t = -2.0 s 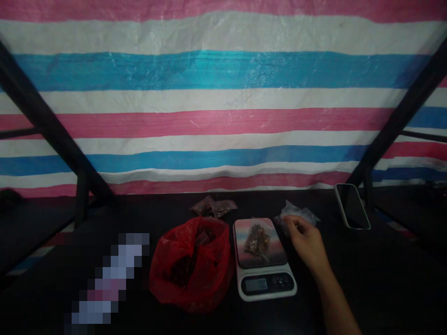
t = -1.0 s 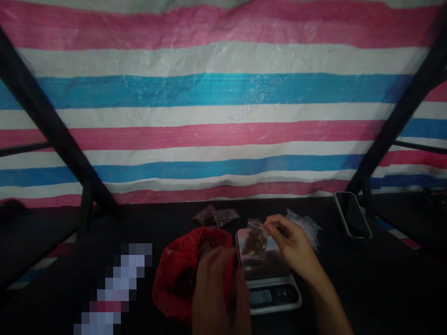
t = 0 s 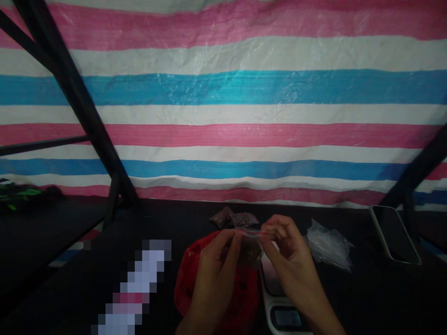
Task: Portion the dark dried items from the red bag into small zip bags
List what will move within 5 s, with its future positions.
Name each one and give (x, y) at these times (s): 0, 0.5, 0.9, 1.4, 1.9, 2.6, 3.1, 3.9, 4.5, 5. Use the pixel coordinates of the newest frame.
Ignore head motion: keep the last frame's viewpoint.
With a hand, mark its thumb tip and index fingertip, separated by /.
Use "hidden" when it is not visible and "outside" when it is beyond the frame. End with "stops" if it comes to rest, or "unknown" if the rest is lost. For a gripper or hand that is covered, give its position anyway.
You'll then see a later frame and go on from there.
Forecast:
small zip bag of dried items: (249, 248) (252, 250) (269, 226) (258, 226) (263, 226) stops
small clear zip bag: hidden hidden hidden hidden hidden (258, 276) (213, 283) (186, 275) (195, 271) (191, 315)
left hand: (243, 234)/(250, 241) (247, 235)/(253, 239) (231, 230)/(228, 212) (203, 238)/(204, 224) (209, 244)/(213, 233) (272, 285)/(266, 244) (221, 286)/(225, 269) (192, 261)/(191, 267) (204, 249)/(208, 264) (206, 285)/(204, 307)
right hand: (259, 231)/(265, 224) (257, 234)/(262, 228) (277, 207)/(282, 203) (263, 219)/(258, 218) (315, 240)/(315, 242) (255, 267)/(260, 262) (235, 266)/(220, 269) (228, 278)/(220, 273) (223, 285)/(216, 280) (233, 296)/(222, 289)

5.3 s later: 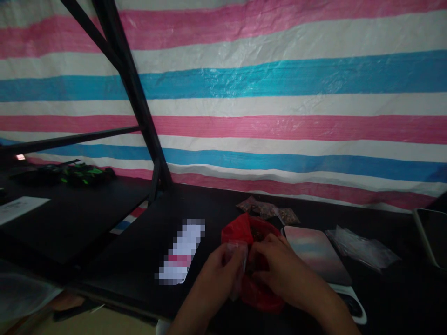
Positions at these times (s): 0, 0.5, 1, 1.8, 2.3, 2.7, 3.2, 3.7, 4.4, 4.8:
small clear zip bag: (238, 263) (231, 254) (246, 241) (256, 290) (271, 286) (223, 264) (208, 256) (216, 250) (223, 249) (226, 249)
small clear plastic scoop cup: hidden (258, 262) (262, 229) (273, 252) (280, 265) (272, 256) (263, 246) (255, 238) (241, 234) (248, 223)
left hand: (245, 243)/(247, 258) (238, 234)/(235, 246) (248, 248)/(242, 224) (276, 286)/(264, 274) (274, 270)/(267, 263) (238, 262)/(224, 246) (229, 251)/(213, 236) (233, 248)/(221, 233) unknown
right hand: (260, 275)/(253, 268) (261, 258)/(254, 257) (267, 231)/(262, 222) (268, 251)/(256, 246) (282, 283)/(268, 277) (255, 249)/(250, 242) (251, 252)/(245, 249) (251, 237)/(248, 233) (241, 245)/(237, 226) (253, 238)/(246, 221)

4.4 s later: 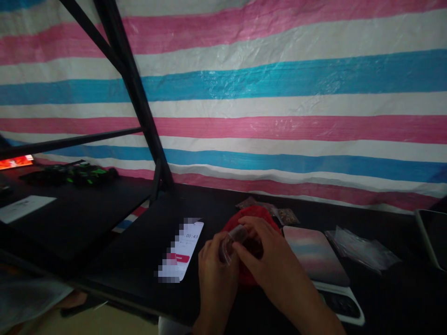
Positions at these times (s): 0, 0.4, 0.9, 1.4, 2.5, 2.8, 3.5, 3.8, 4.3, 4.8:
small clear zip bag: (220, 248) (224, 247) (219, 249) (210, 248) (209, 239) (227, 238) (245, 243) (243, 241) (228, 240) (221, 242)
small clear plastic scoop cup: (238, 234) (246, 222) (248, 230) (246, 241) (257, 231) (258, 230) (260, 226) (249, 228) (262, 243) (260, 237)
right hand: (238, 244)/(235, 225) (250, 237)/(244, 221) (249, 232)/(242, 227) (242, 242)/(237, 241) (256, 226)/(250, 227) (250, 256)/(245, 257) (263, 226)/(259, 222) (257, 238)/(247, 221) (265, 251)/(256, 248) (249, 251)/(244, 249)

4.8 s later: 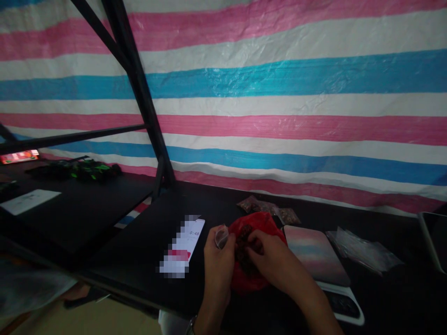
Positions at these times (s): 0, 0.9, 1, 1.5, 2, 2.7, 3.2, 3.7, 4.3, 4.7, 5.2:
small clear zip bag: (221, 239) (238, 240) (241, 241) (235, 239) (219, 239) (212, 242) (238, 240) (237, 238) (246, 237) (261, 243) (263, 242)
small clear plastic scoop cup: (261, 236) (257, 224) (252, 222) (252, 218) (252, 238) (254, 230) (256, 222) (248, 218) hidden hidden hidden
left hand: (233, 233)/(228, 229) (250, 233)/(244, 231) (254, 233)/(248, 229) (247, 230)/(241, 228) (233, 230)/(225, 230) (225, 222)/(216, 224) (247, 230)/(241, 232) (249, 229)/(242, 227) (262, 246)/(242, 213) (255, 223)/(258, 227) (254, 223)/(256, 227)
right hand: (249, 249)/(244, 247) (261, 219)/(258, 216) (256, 223)/(253, 216) (256, 228)/(250, 214) (250, 238)/(247, 236) (244, 238)/(239, 242) (261, 217)/(258, 216) (255, 226)/(251, 208) (257, 232)/(251, 234) (276, 224)/(267, 226) (275, 224)/(267, 225)

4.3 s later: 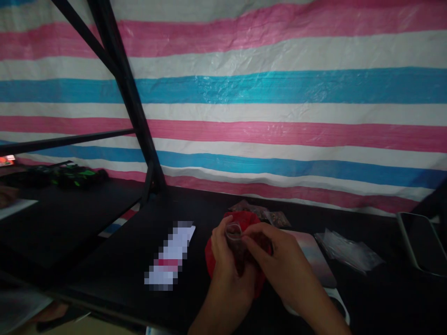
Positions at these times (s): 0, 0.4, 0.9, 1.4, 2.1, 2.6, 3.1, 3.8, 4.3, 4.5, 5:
small clear zip bag: (236, 243) (252, 249) (255, 249) (257, 259) (248, 260) (249, 260) (246, 246) (303, 256) stops
left hand: (251, 252)/(232, 218) (243, 229)/(247, 232) (242, 228)/(245, 232) (245, 237)/(243, 250) (249, 246)/(248, 261) (251, 246)/(251, 259) (240, 236)/(243, 241) (251, 245)/(255, 247) unknown
right hand: (245, 238)/(240, 239) (264, 229)/(256, 231) (263, 229)/(256, 230) (253, 231)/(254, 222) (247, 234)/(244, 228) (249, 235)/(245, 230) (254, 233)/(251, 230) (315, 237)/(312, 238) (332, 230)/(324, 232) (331, 235)/(322, 235) (328, 240)/(317, 242)

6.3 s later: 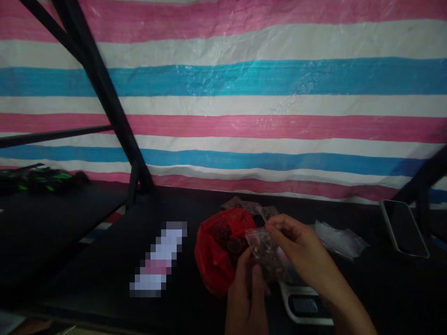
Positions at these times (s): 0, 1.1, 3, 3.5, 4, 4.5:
small clear zip bag: (264, 254) (230, 250) (296, 250) (296, 250) (298, 251) (255, 269)
left hand: (254, 259)/(254, 248) (224, 244)/(229, 241) unknown
right hand: (266, 225)/(264, 230) (224, 228)/(219, 231) (321, 226)/(312, 229) (315, 230)/(307, 233) (307, 229)/(304, 236) (264, 250)/(261, 238)

